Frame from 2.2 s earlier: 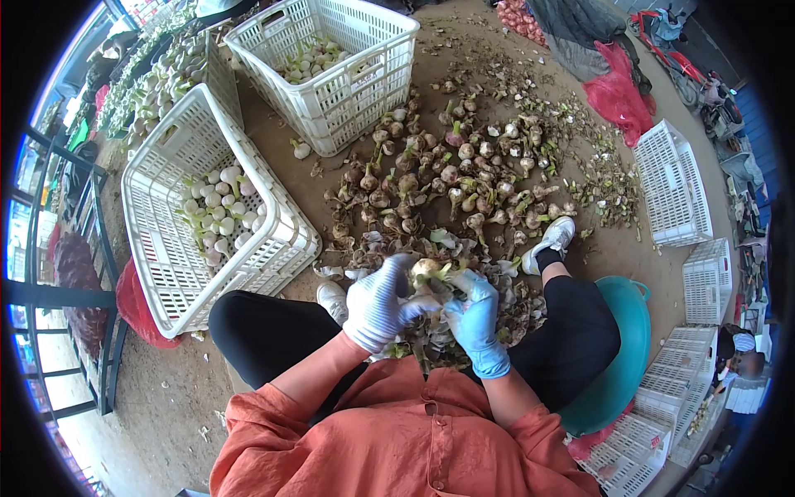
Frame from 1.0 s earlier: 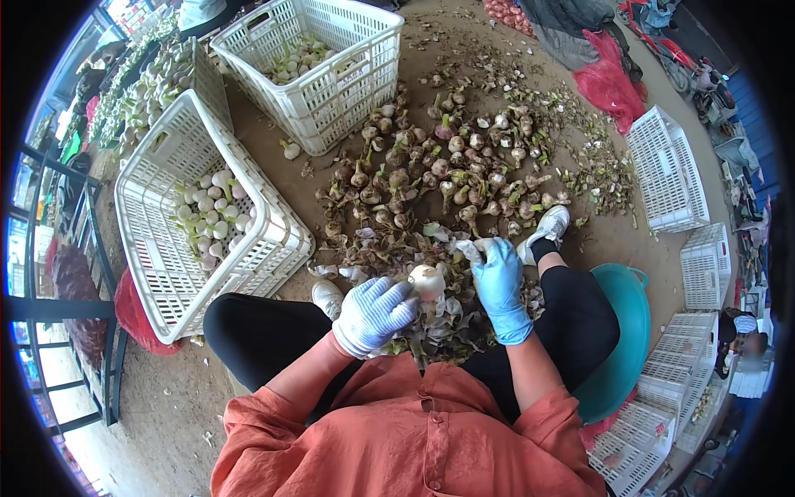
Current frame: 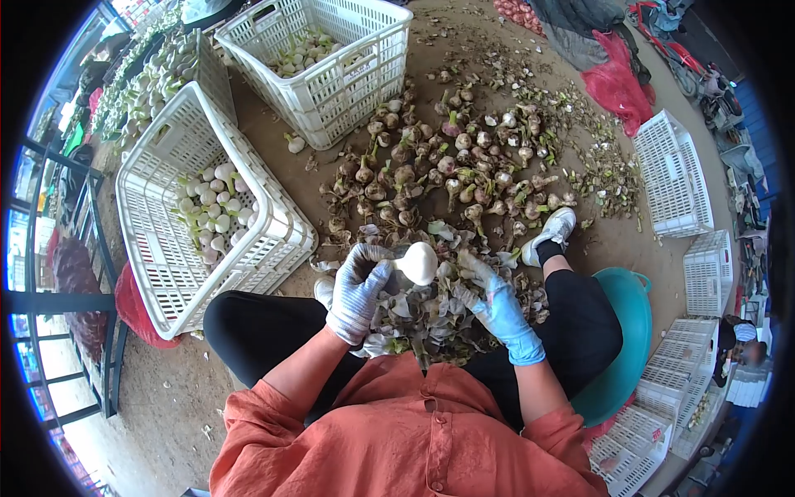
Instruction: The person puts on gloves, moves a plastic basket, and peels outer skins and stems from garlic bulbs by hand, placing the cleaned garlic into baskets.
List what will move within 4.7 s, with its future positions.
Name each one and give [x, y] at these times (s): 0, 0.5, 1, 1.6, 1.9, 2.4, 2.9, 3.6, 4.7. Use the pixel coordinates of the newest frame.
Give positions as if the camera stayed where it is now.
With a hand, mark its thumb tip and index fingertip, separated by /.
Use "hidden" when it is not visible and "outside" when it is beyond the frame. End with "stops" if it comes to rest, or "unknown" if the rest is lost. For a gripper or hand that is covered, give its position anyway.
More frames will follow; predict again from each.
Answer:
garlic bulb: [417, 263] [405, 154] hidden hidden hidden hidden hidden hidden hidden
garlic bulb: hidden hidden hidden [414, 263] [415, 282] [403, 272] [407, 258] [412, 269] [393, 254]
left hand: [391, 267]/[391, 266] [409, 274]/[398, 242] [428, 272]/[421, 246] [416, 284]/[412, 245] [423, 300]/[419, 256] [424, 301]/[396, 246] [413, 275]/[389, 245] [415, 303]/[418, 292] [349, 241]/[358, 252]
right hand: [462, 297]/[466, 260] [425, 145]/[410, 147] [462, 182]/[463, 175] [443, 252]/[436, 235] [457, 266]/[442, 252] [453, 267]/[447, 252] [429, 280]/[425, 265] [447, 284]/[461, 253] [446, 265]/[442, 264]

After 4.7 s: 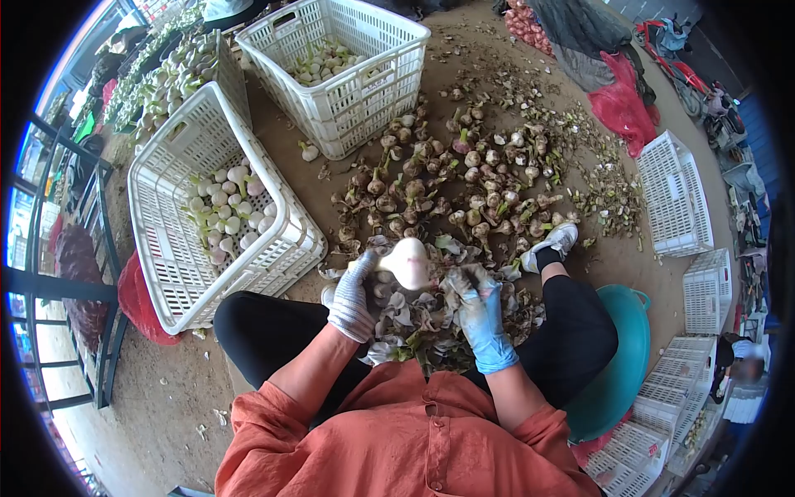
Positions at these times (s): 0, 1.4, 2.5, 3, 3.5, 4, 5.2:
garlic bulb: hidden [418, 269] [420, 279] [426, 272] [434, 279] [428, 268] hidden
garlic bulb: hidden [481, 228] [481, 228] [481, 228] [481, 228] [481, 228] [429, 234]
left hand: [366, 247]/[373, 259] [420, 289]/[422, 252] [426, 283]/[411, 268] [420, 298]/[425, 285] [421, 312]/[434, 299] [400, 265]/[405, 265] [428, 283]/[424, 232]
right hand: [457, 275]/[453, 273] [440, 261]/[435, 246] [429, 291]/[430, 281] [457, 309]/[467, 281] [454, 286]/[461, 281] [433, 299]/[452, 252] [454, 246]/[448, 241]

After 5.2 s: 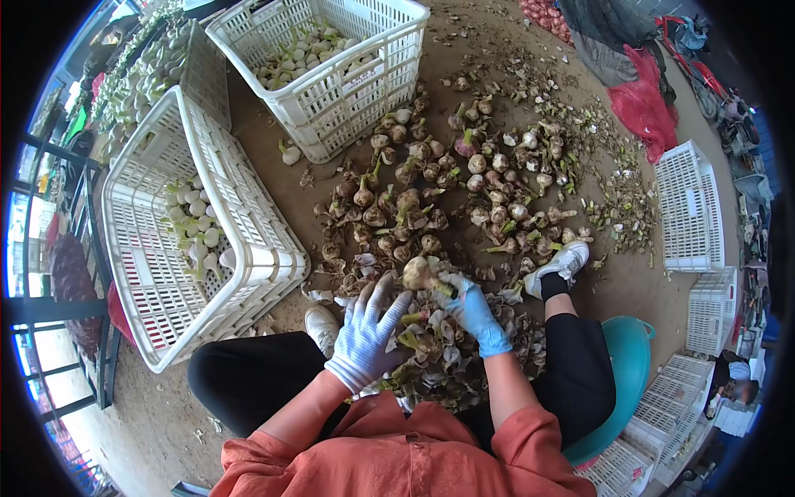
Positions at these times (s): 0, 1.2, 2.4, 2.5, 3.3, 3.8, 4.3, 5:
garlic bulb: [419, 273] [414, 355] [418, 330] [418, 329] [340, 241] [224, 259] [224, 259] hidden
garlic bulb: [430, 244] [430, 244] [430, 244] [430, 244] [430, 244] [408, 201] [373, 316] [396, 341]
left hand: [411, 345]/[407, 293] [377, 390]/[419, 347] [389, 381]/[403, 379] [391, 381]/[404, 380] [281, 317]/[299, 308] [339, 312]/[350, 295] [381, 339]/[365, 293] [411, 385]/[390, 332]
right hand: [447, 287]/[441, 278] [443, 363]/[431, 348] [435, 374]/[449, 362] [434, 369]/[445, 363] [424, 334]/[439, 302] [401, 224]/[397, 206] [403, 303]/[401, 284] [435, 354]/[428, 339]

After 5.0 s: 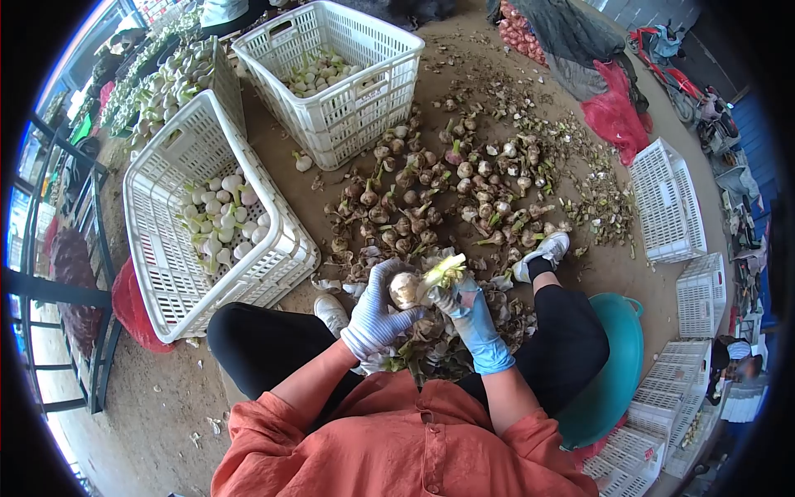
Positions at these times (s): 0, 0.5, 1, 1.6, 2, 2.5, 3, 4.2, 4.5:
garlic bulb: [407, 290] [408, 277] [421, 289] [399, 269] [374, 252] [254, 208] [254, 208] hidden hidden
purplish garlic bulb: hidden hidden hidden hidden hidden [408, 192] [387, 216] [404, 283] [409, 277]
left hand: [425, 313]/[406, 267] [409, 298]/[387, 270] [408, 318]/[417, 304] [361, 262]/[366, 268] [324, 256]/[337, 259] [314, 230]/[333, 225] [386, 260]/[359, 224] [402, 289]/[402, 258] [417, 292]/[391, 259]
right hand: [443, 281]/[437, 272] [427, 296]/[425, 281] [463, 318]/[471, 296] [439, 336]/[447, 315] [452, 270]/[452, 261] [398, 208]/[403, 189] [411, 220]/[405, 210] [433, 280]/[429, 268] [424, 287]/[423, 279]

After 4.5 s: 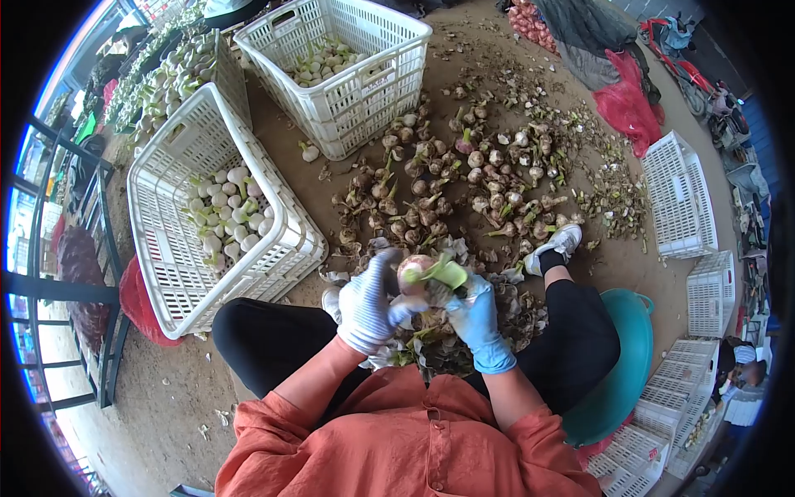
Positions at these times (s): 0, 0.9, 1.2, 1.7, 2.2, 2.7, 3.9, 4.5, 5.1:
purplish garlic bulb: [416, 275] [425, 284] [426, 287] [437, 300] [422, 270] [399, 262] [230, 161] hidden hidden
garlic bulb: hidden hidden hidden hidden hidden hidden [437, 197] [406, 266] [416, 289]
left hand: [425, 291]/[398, 255] [417, 316]/[428, 301] [420, 323]/[434, 308] [426, 338]/[442, 326] [395, 277]/[394, 273] [363, 251]/[366, 259] [290, 214]/[313, 203] [411, 280]/[404, 242] [429, 309]/[414, 260]
right hand: [432, 284]/[431, 276] [455, 296]/[466, 268] [455, 289]/[458, 281] [465, 307]/[457, 294] [476, 335]/[476, 318] [426, 331]/[427, 320] [431, 203]/[434, 189] [424, 259]/[420, 249] [433, 285]/[437, 266]

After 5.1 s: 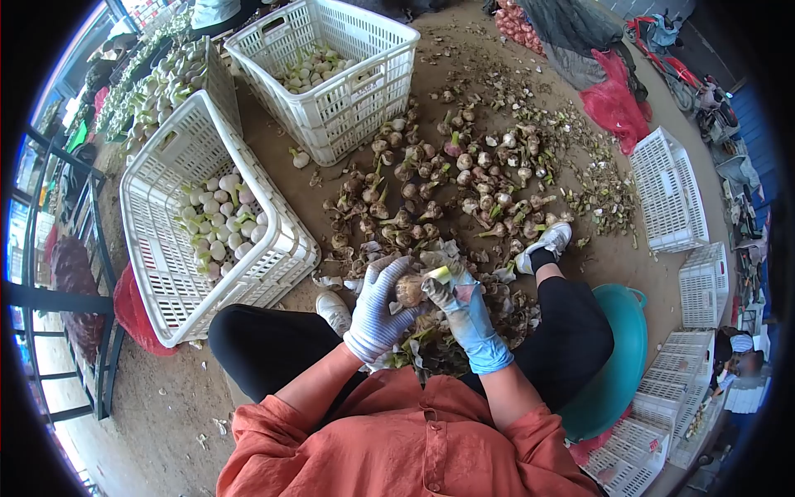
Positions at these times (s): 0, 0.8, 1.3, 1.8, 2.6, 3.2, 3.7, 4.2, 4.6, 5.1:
garlic bulb: hidden hidden hidden hidden [434, 205] [397, 256] [416, 295] [420, 300] [415, 300] [411, 280]
left hand: [424, 308]/[407, 261] [410, 296]/[402, 283] [404, 290]/[402, 285] [385, 274]/[390, 277] [322, 230]/[344, 227] [425, 289]/[380, 243] [419, 310]/[409, 275] [438, 321]/[408, 264] [395, 276]/[392, 270] [409, 302]/[403, 294]
right hand: [426, 284]/[429, 265] [436, 296]/[438, 288] [438, 292]/[430, 276] [402, 303]/[426, 267] [430, 217]/[428, 206] [405, 266]/[408, 246] [444, 283]/[431, 276] [430, 286]/[427, 272] [443, 295]/[437, 280] [456, 319]/[466, 296]

